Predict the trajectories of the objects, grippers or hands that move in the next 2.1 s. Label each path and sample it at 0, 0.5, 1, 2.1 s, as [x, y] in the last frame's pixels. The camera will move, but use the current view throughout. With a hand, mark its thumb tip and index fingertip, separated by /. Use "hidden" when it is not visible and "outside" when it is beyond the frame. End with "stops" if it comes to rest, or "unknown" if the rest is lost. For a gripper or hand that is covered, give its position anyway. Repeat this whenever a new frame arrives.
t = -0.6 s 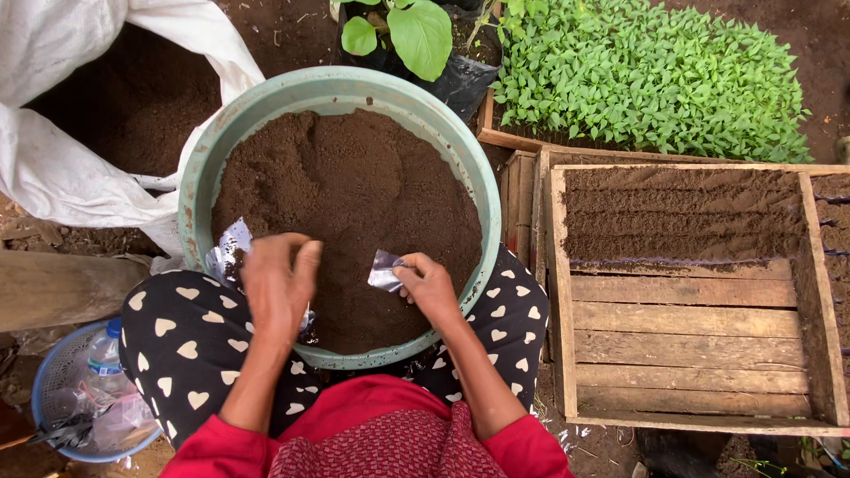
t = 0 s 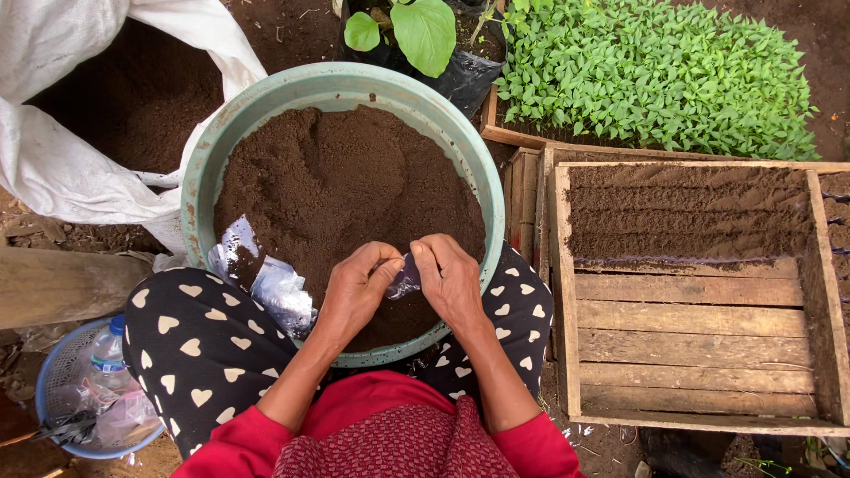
small silvery plastic bag: [404, 276] [401, 282] [397, 288] [327, 253]
left hand: [401, 260]/[403, 262] [381, 264]/[391, 296] [388, 250]/[393, 271] [316, 248]/[322, 244]
right hand: [418, 240]/[412, 248] [390, 254]/[404, 275] [439, 251]/[422, 249] [336, 215]/[336, 198]

